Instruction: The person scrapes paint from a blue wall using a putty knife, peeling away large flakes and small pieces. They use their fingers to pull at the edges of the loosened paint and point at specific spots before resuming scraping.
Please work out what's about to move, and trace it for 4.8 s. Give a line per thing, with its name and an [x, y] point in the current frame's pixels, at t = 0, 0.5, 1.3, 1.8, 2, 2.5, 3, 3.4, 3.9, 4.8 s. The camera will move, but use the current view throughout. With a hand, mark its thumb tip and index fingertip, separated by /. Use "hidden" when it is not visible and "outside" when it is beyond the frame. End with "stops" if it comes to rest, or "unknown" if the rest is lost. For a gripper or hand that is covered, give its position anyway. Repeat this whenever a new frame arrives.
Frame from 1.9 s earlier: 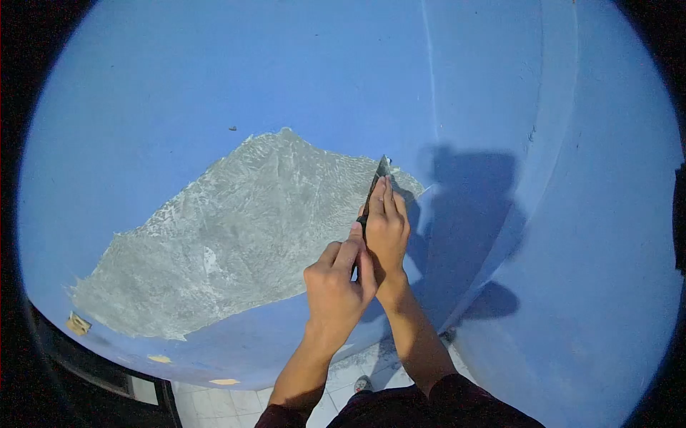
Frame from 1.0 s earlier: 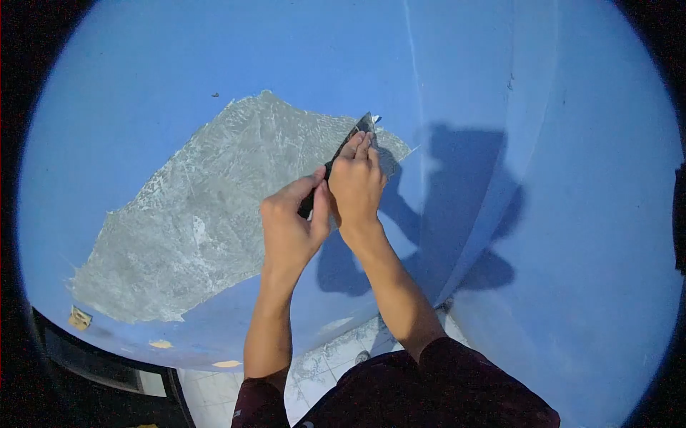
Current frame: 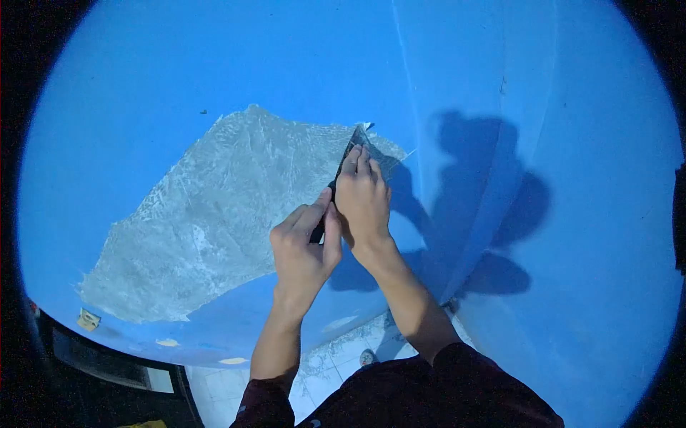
black-handled putty knife: [338, 178] [342, 174] [350, 178] [351, 173] [358, 173] [340, 169] [336, 164] [331, 163] [349, 182] [367, 178]
left hand: [332, 209]/[331, 193] [329, 206]/[331, 188] [344, 215]/[342, 193] [345, 211]/[341, 191] [356, 211]/[351, 190] [326, 204]/[327, 181] [313, 186]/[318, 168] [310, 182]/[309, 166] [336, 204]/[333, 187] [368, 215]/[366, 191]
right hand: [349, 175]/[362, 148] [351, 170]/[364, 143] [357, 176]/[366, 144] [358, 172]/[367, 140] [363, 171]/[370, 139] [349, 186]/[361, 151] [354, 260]/[358, 241] [345, 279]/[347, 266] [367, 252]/[369, 229] [372, 176]/[375, 145]

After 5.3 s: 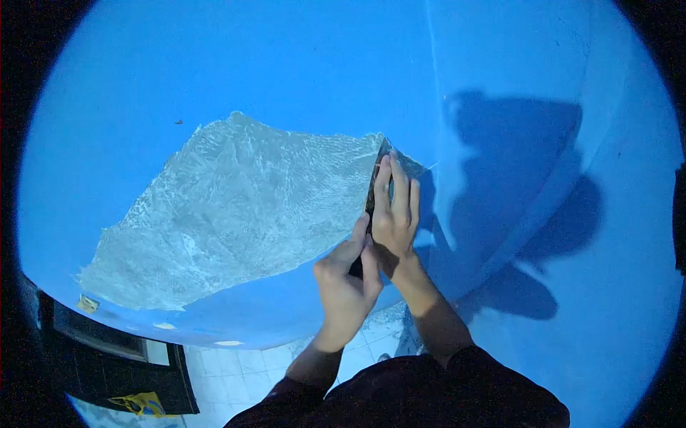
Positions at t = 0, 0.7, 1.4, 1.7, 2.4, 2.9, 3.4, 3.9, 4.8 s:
black-handled putty knife: [371, 199] [342, 189] [362, 212] [369, 226] [388, 211] [387, 207] [378, 206] [369, 203] [390, 214]
left hand: [366, 241]/[366, 218] [315, 216]/[319, 196] [342, 239]/[344, 218] [359, 249]/[356, 230] [384, 240]/[385, 227] [383, 239]/[382, 231] [363, 229]/[364, 219] [352, 225]/[354, 211] [381, 239]/[381, 224]
right hand: [382, 190]/[388, 161] [354, 270]/[353, 252] [369, 294]/[369, 274] [388, 228]/[402, 193] [390, 205]/[397, 173] [393, 200]/[400, 171] [374, 241]/[391, 209] [373, 252]/[392, 228] [398, 220]/[412, 185]

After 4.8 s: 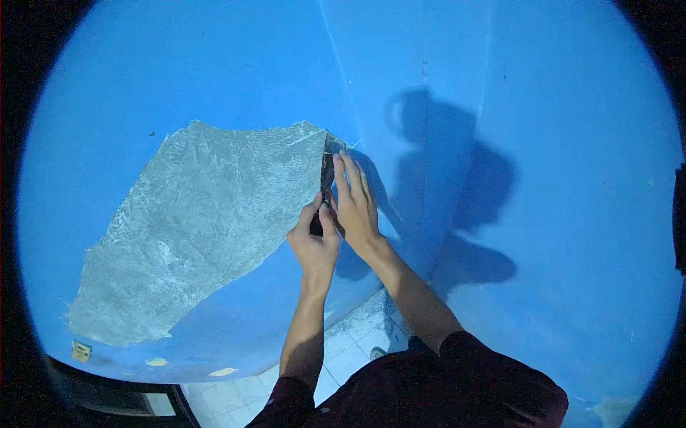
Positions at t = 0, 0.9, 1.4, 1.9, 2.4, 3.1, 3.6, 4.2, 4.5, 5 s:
black-handled putty knife: [326, 185] [318, 178] [321, 191] [329, 181] [329, 178] [322, 179] [321, 188] [332, 179] [336, 174] [330, 174]
left hand: [322, 206]/[320, 194] [307, 202]/[305, 190] [314, 214]/[313, 201] [331, 208]/[329, 195] [330, 206]/[330, 197] [315, 200]/[315, 189] [316, 211]/[317, 197] [333, 203]/[332, 191] stops
right hand: [336, 191]/[339, 157] [349, 235]/[349, 216] [346, 201]/[354, 171] [333, 182]/[337, 155] [333, 183]/[338, 154] [331, 201]/[336, 169] [343, 250]/[347, 226] [332, 177]/[340, 148] [334, 173]/[341, 146] [332, 172]/[339, 146]

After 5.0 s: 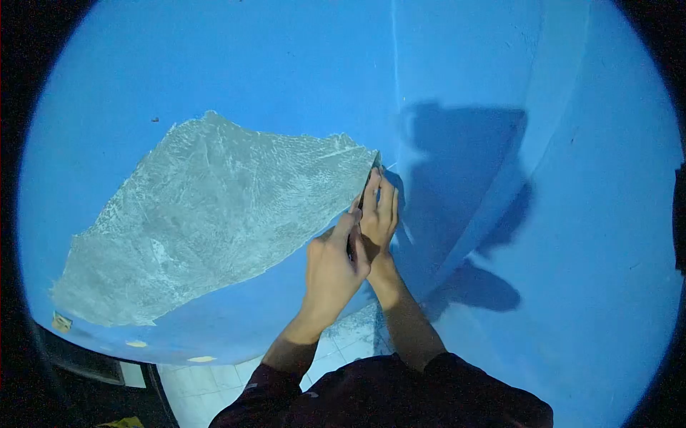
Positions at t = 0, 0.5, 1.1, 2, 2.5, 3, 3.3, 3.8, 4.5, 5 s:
black-handled putty knife: [361, 200] [344, 194] [355, 213] [352, 205] [362, 174] [351, 192] [348, 193] [361, 194] [362, 207] [366, 204]
left hand: [357, 235]/[358, 220] [328, 216]/[332, 206] [340, 238]/[345, 224] [338, 222]/[342, 213] [338, 189]/[343, 181] [335, 208]/[339, 189] [338, 231]/[341, 207] [359, 240]/[356, 207] [356, 248]/[356, 223] [369, 249]/[361, 218]
right hand: [361, 195]/[375, 168] [351, 195]/[371, 167] [357, 233]/[377, 203] [361, 207]/[379, 174] [361, 188]/[387, 159] [344, 199]/[376, 170] [344, 194]/[370, 169] [360, 190]/[378, 165] [356, 204]/[376, 174] [363, 195]/[377, 168]

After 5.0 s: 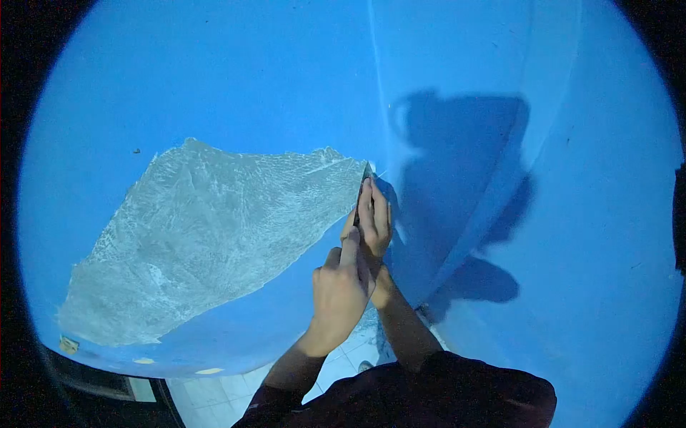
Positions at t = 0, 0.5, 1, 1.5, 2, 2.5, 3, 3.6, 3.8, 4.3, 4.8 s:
black-handled putty knife: [357, 216] [356, 212] [357, 222] [354, 220] [356, 227] [316, 240] [283, 235] [285, 232] [289, 231] [272, 226] [275, 226]
left hand: [362, 262]/[352, 232] [354, 247]/[353, 226] [360, 256]/[357, 239] [354, 245]/[351, 234] [355, 255]/[349, 238] [320, 266]/[318, 255] [289, 260]/[305, 270] [295, 260]/[306, 270] [298, 257]/[308, 266] [274, 248]/[278, 261] [277, 246]/[280, 264]
right hand: [354, 206]/[366, 179] [361, 201]/[370, 176] [362, 204]/[368, 183] [356, 209]/[367, 181] [360, 211]/[368, 183] [316, 209]/[305, 185] [287, 204]/[266, 174] [287, 198]/[270, 172] [287, 195]/[268, 172] [288, 206]/[268, 175] [292, 225]/[283, 199]

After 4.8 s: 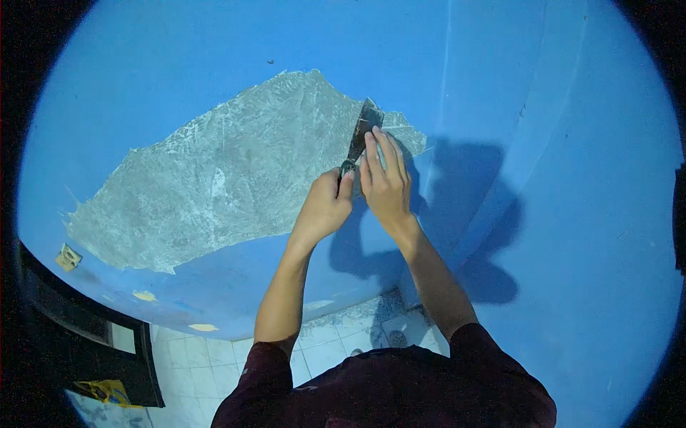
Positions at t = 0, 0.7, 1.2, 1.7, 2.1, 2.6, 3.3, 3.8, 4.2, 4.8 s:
black-handled putty knife: [353, 156] [363, 153] [373, 170] [385, 164] [372, 162] [374, 163] [365, 153] [362, 164] [379, 161] [372, 161]
left hand: [350, 172]/[345, 191] [358, 167]/[351, 193] [378, 181]/[379, 202] [392, 176]/[395, 195] [377, 179]/[376, 195] [375, 177]/[376, 191] [360, 170]/[354, 184] [360, 182]/[356, 201] [377, 176]/[374, 193] [373, 179]/[373, 197]
right hand: [366, 159]/[369, 134] [374, 168]/[379, 143] [379, 151]/[378, 126] [386, 144]/[382, 120] [381, 142]/[379, 120] [386, 249]/[386, 233] [429, 325]/[432, 317] [417, 322]/[418, 313] [426, 323]/[428, 311] [420, 312]/[422, 302]

